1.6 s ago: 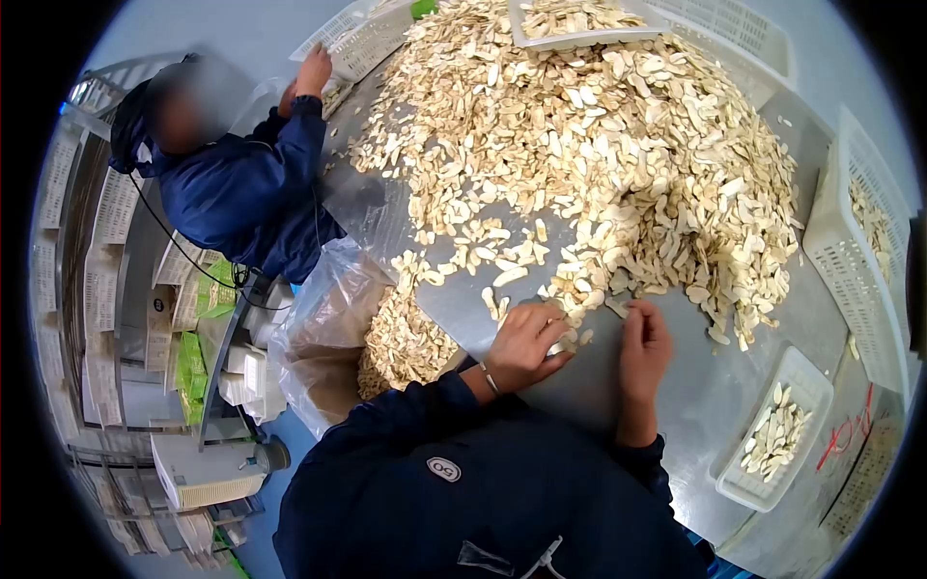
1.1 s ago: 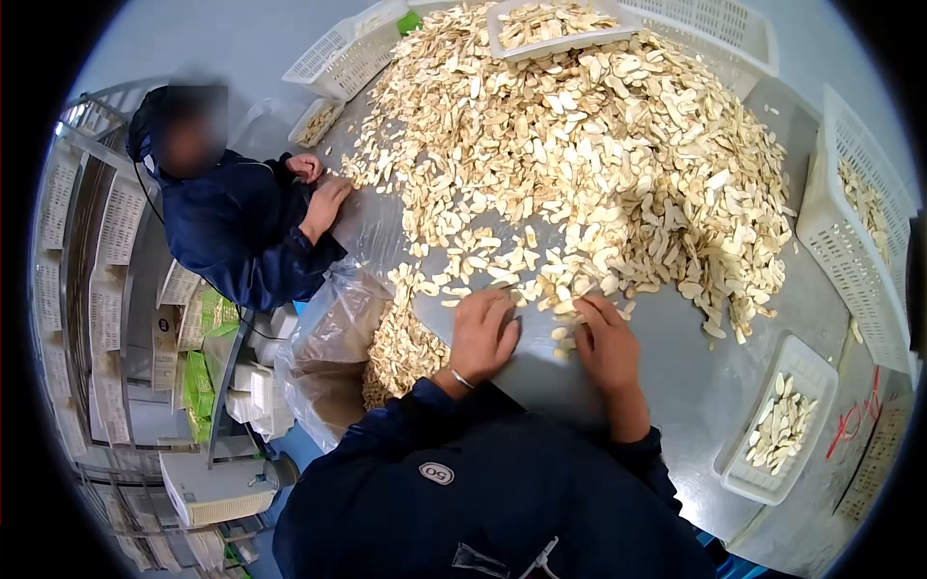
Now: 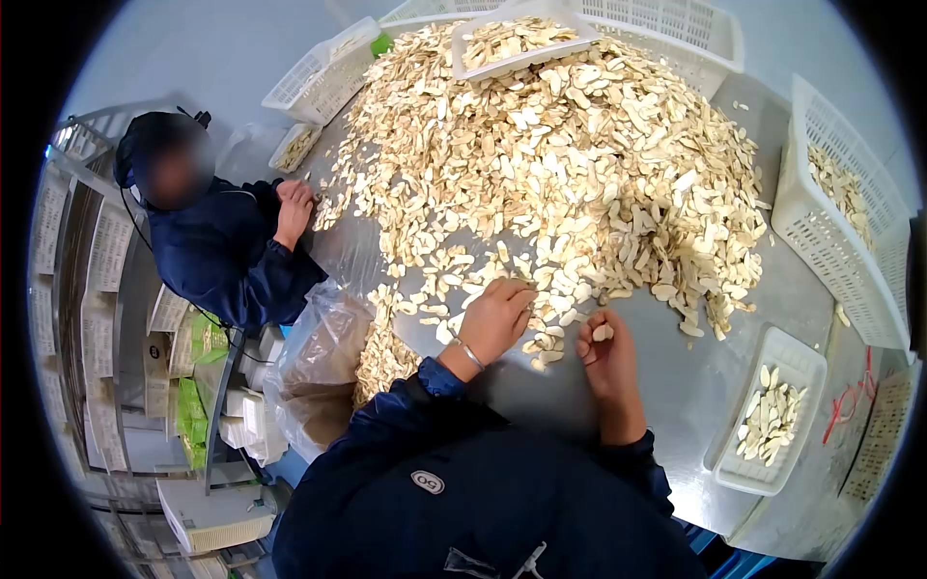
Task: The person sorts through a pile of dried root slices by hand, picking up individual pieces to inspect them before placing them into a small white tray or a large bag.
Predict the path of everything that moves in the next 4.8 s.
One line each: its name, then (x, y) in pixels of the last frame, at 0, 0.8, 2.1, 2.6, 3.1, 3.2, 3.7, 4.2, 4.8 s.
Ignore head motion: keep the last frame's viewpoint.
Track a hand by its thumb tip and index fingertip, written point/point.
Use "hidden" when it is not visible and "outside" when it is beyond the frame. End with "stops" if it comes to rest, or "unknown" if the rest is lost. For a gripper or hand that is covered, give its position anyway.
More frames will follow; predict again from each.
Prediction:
small handful of dried root slices: (603, 333) (600, 336) (599, 338) (603, 339) (593, 341) (588, 341) (589, 348) (591, 343) (584, 348)
left hand: (527, 310)/(534, 297) (562, 305)/(569, 294) (561, 302)/(561, 300) (564, 307)/(558, 301) (549, 292)/(552, 280) (546, 295)/(546, 285) (549, 292)/(549, 283) (498, 280)/(501, 270) (533, 308)/(535, 298)
right hand: (605, 309)/(597, 315) (608, 308)/(590, 309) (607, 308)/(594, 304) (610, 310)/(600, 311) (594, 315)/(589, 310) (590, 318)/(583, 313) (589, 317)/(582, 313) (599, 311)/(585, 315) (584, 318)/(575, 319)

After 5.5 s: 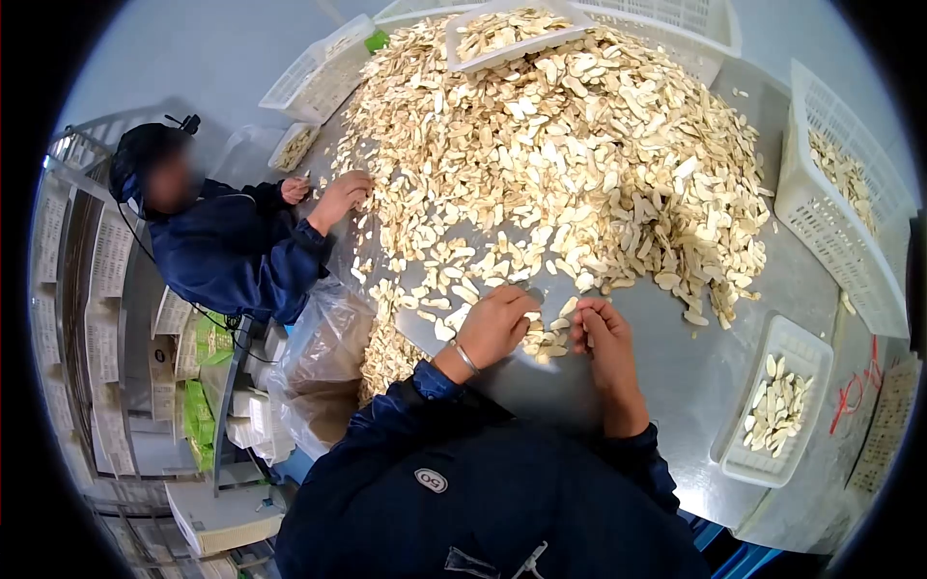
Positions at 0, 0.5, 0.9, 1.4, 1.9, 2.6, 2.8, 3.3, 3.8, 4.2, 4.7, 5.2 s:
small handful of dried root slices: (587, 339) hidden hidden hidden (589, 340) hidden hidden hidden hidden hidden (625, 329) (626, 329)
left hand: (524, 319)/(537, 306) (527, 312)/(529, 303) (522, 308)/(528, 300) (543, 314)/(545, 305) (526, 320)/(528, 309) (458, 309)/(461, 302) (431, 315)/(432, 306) (475, 320)/(482, 310) (473, 317)/(476, 307) (434, 319)/(433, 301) (584, 362)/(596, 350) (530, 318)/(533, 303)
right hand: (585, 310)/(578, 306) (580, 313)/(572, 310) (589, 308)/(580, 304) (591, 308)/(584, 304) (585, 311)/(578, 312) (563, 330)/(561, 318) (562, 329)/(555, 316) (565, 324)/(557, 315) (564, 325)/(557, 315) (563, 324)/(555, 316) (642, 298)/(634, 291) (633, 299)/(626, 291)

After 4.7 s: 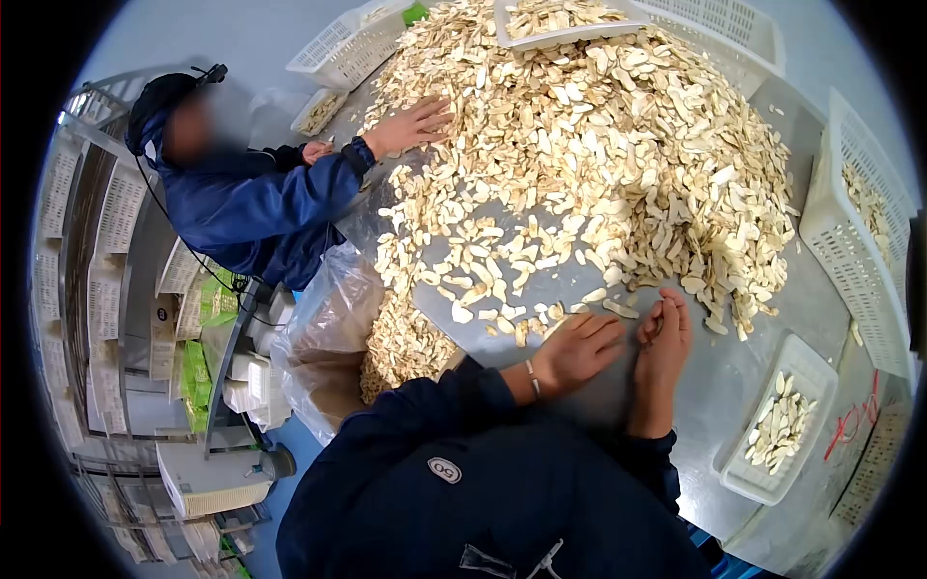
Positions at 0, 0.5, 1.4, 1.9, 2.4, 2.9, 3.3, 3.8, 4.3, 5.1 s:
small handful of dried root slices: (650, 329) (651, 329) (641, 331) (637, 330) (632, 329) (634, 330) (631, 330) (633, 319) stops
loose bunch of dried root slices: hidden hidden hidden hidden (585, 277) (546, 288) stops
left hand: (607, 357)/(620, 346) (556, 307)/(561, 292) (472, 243)/(467, 234) (554, 250)/(550, 217) (589, 260)/(595, 239) (523, 253)/(526, 247) (534, 252)/(529, 240) (584, 278)/(583, 266) (592, 293)/(591, 272) (583, 281)/(587, 263)
right hand: (670, 299)/(664, 291) (661, 299)/(655, 290) (650, 300)/(643, 292) (648, 299)/(641, 293) (640, 300)/(630, 295) (640, 300)/(631, 294) (636, 300)/(628, 295) (618, 305)/(613, 301) (621, 303)/(623, 300) (618, 304)/(614, 299)

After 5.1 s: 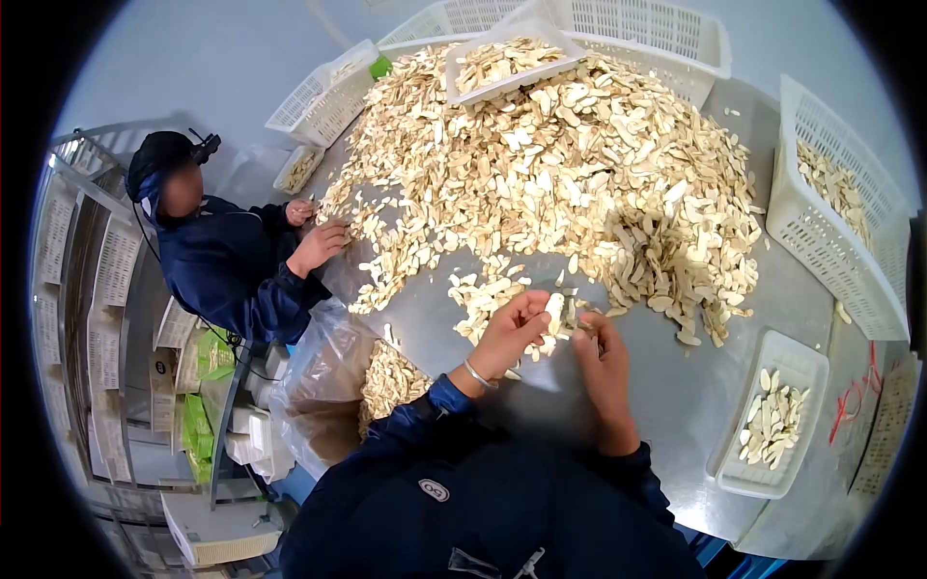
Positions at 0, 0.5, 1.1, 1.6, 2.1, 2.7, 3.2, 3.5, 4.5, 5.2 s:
tapered white root slice: hidden hidden hidden hidden hidden hidden hidden hidden (535, 318) (566, 323)
left hand: (545, 315)/(549, 297) (546, 293)/(556, 287) (482, 264)/(484, 260) (490, 292)/(487, 284) (461, 289)/(464, 285) (460, 300)/(474, 286) (473, 311)/(470, 301) (473, 310)/(475, 293) (534, 324)/(531, 299) (558, 336)/(559, 320)
right hand: (579, 332)/(576, 328) (570, 341)/(567, 339) (578, 332)/(576, 326) (580, 331)/(575, 327) (579, 335)/(574, 330) (577, 335)/(572, 332) (576, 335)/(571, 332) (575, 336)/(570, 333) (557, 341)/(558, 338) (564, 338)/(564, 348)

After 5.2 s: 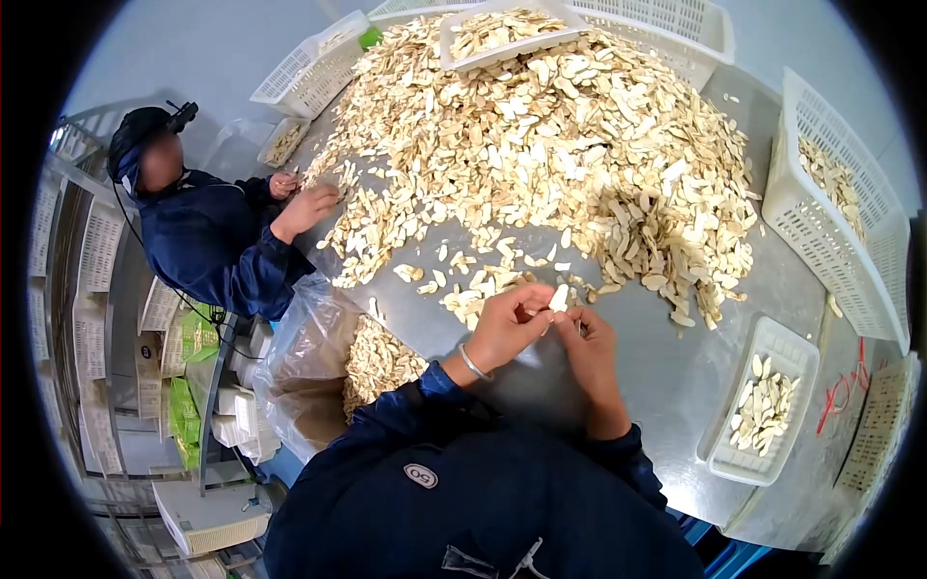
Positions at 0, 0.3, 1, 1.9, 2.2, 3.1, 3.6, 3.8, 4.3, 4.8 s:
left hand: (551, 312)/(552, 295) (547, 312)/(550, 309) (552, 316)/(554, 316) (459, 296)/(464, 285) (456, 283)/(458, 283) (470, 277)/(471, 268) (475, 312)/(468, 301) (454, 301)/(450, 297) (457, 309)/(453, 301) (463, 302)/(462, 305)
right hand: (558, 314)/(557, 324) (555, 318)/(559, 330) (570, 307)/(569, 303) (566, 311)/(557, 311) stops

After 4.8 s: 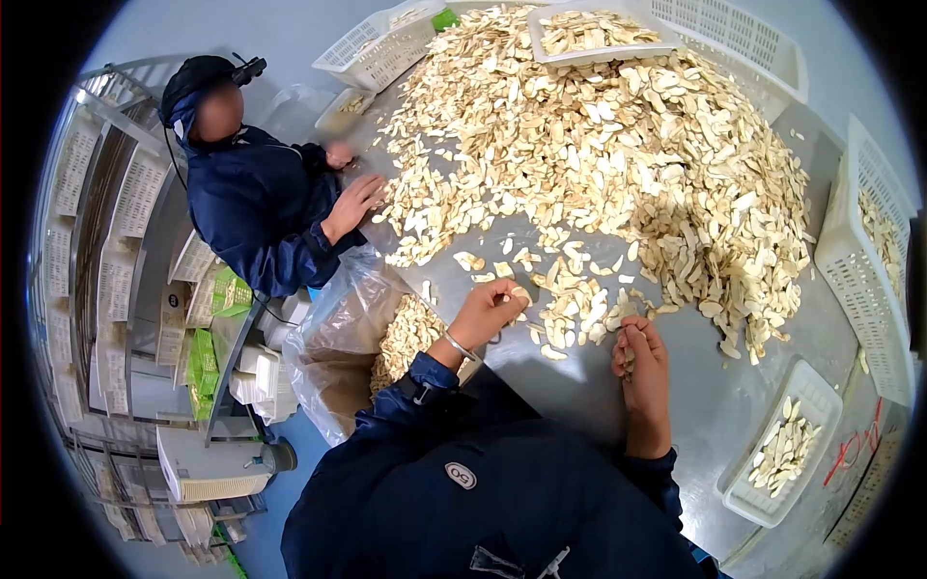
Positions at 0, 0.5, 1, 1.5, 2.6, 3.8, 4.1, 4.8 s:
left hand: (525, 300)/(523, 303) (469, 277)/(480, 271) (497, 304)/(492, 286) (470, 289)/(468, 283) (519, 297)/(532, 303) (568, 316)/(568, 299) (545, 303)/(541, 302) (585, 320)/(583, 308)

